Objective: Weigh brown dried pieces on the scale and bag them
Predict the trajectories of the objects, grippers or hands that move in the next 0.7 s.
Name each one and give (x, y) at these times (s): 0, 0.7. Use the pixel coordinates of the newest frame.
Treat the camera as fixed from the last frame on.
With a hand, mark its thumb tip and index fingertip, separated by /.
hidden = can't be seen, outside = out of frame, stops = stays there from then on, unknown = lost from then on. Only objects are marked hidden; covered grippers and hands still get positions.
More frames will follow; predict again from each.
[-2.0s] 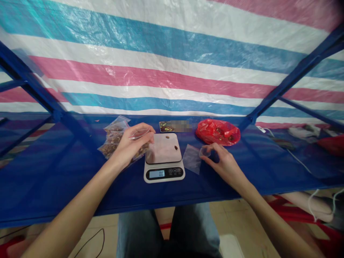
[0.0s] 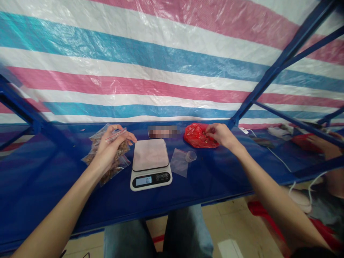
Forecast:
small clear zip bag of brown pieces: (118, 143) (111, 143)
left hand: (131, 133)/(125, 131) (121, 128)/(116, 130)
right hand: (209, 134)/(207, 134) (209, 119)/(202, 121)

